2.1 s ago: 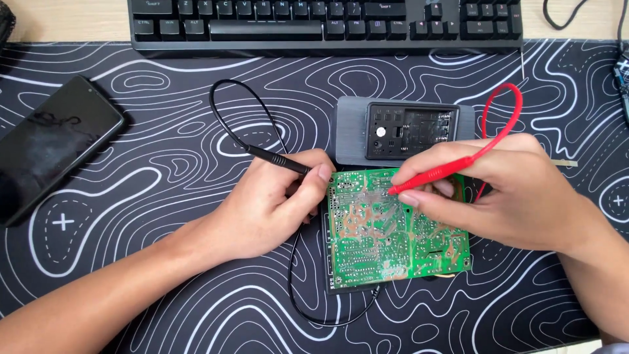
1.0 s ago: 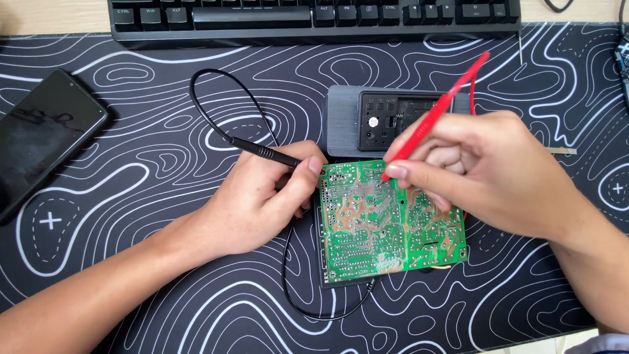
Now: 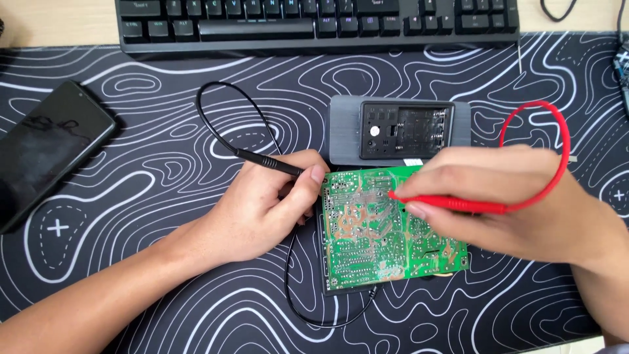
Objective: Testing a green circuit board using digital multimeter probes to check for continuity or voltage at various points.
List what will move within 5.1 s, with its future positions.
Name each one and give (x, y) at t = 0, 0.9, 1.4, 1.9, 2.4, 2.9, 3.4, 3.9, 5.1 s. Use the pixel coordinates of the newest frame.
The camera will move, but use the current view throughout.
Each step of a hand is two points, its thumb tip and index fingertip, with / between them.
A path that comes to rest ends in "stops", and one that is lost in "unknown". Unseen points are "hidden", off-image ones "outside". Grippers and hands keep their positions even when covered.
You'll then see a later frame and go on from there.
red multimeter probe: (447, 203) (438, 208) (437, 204) (437, 205) (433, 210) (431, 207) (431, 206) (432, 212) (430, 203)
right hand: (414, 215)/(397, 203) (402, 216)/(388, 204) (399, 212)/(387, 200) (396, 207)/(389, 200) (393, 210)/(384, 203) (392, 208)/(384, 203) (394, 209)/(382, 200) (392, 213)/(384, 206) (393, 202)/(383, 194)

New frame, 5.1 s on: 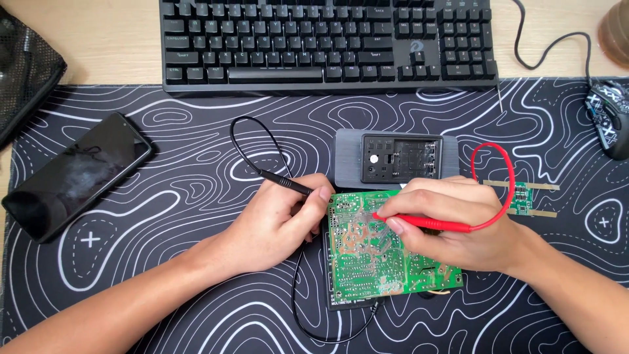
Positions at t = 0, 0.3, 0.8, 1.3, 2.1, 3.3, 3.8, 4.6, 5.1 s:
red multimeter probe: (423, 222) (420, 224) (420, 221) (433, 216) (486, 202) (505, 204) (505, 200) (476, 172) (484, 190)
right hand: (390, 221)/(382, 214) (388, 226)/(379, 215) (390, 218)/(381, 211) (404, 213)/(406, 201) (458, 213)/(453, 201) (478, 219)/(472, 210) (474, 215)/(469, 208) (450, 183)/(451, 183) (459, 199)/(456, 190)

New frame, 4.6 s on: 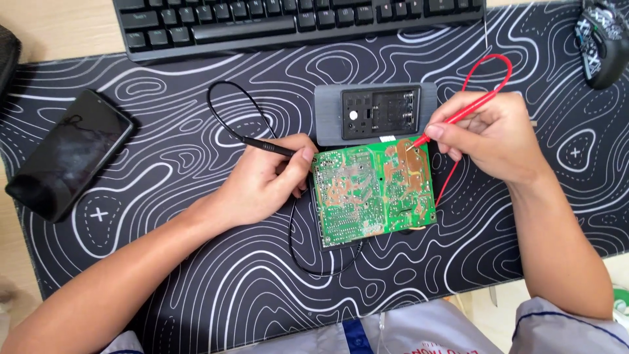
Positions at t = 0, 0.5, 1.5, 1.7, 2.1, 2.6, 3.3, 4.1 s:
red multimeter probe: (452, 119) (459, 136) stops
right hand: (427, 132)/(429, 131) (436, 147)/(434, 138) (438, 138)/(437, 140) (439, 135)/(440, 138) (436, 139)/(435, 142) (434, 140)/(434, 145) (435, 138)/(436, 142) (440, 143)/(437, 135)

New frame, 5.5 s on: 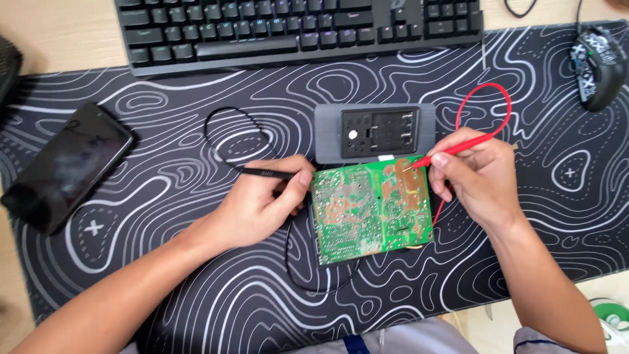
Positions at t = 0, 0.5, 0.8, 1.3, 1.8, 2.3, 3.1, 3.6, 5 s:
black multimeter probe: (269, 173) (270, 168) (273, 165) (273, 168) (273, 168) (272, 167) (272, 167) (272, 167) (274, 157)
left hand: (306, 172)/(304, 195) (308, 173)/(305, 195) (307, 172)/(301, 195) (308, 173)/(297, 198) (307, 173)/(298, 198) (308, 172)/(299, 198) (307, 172)/(300, 198) (307, 172)/(299, 197) (307, 170)/(313, 109)

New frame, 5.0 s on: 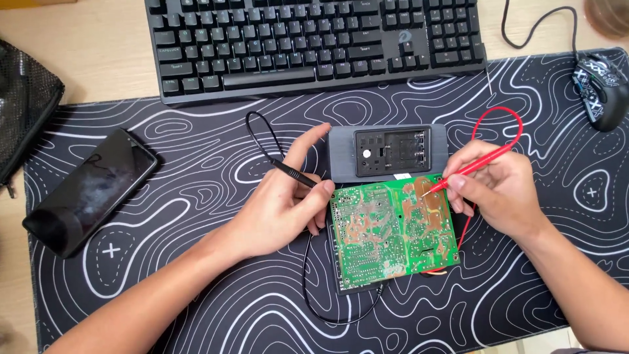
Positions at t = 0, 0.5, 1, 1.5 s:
left hand: (329, 185)/(333, 127) (327, 188)/(326, 149) (325, 185)/(322, 217) (324, 188)/(326, 207)

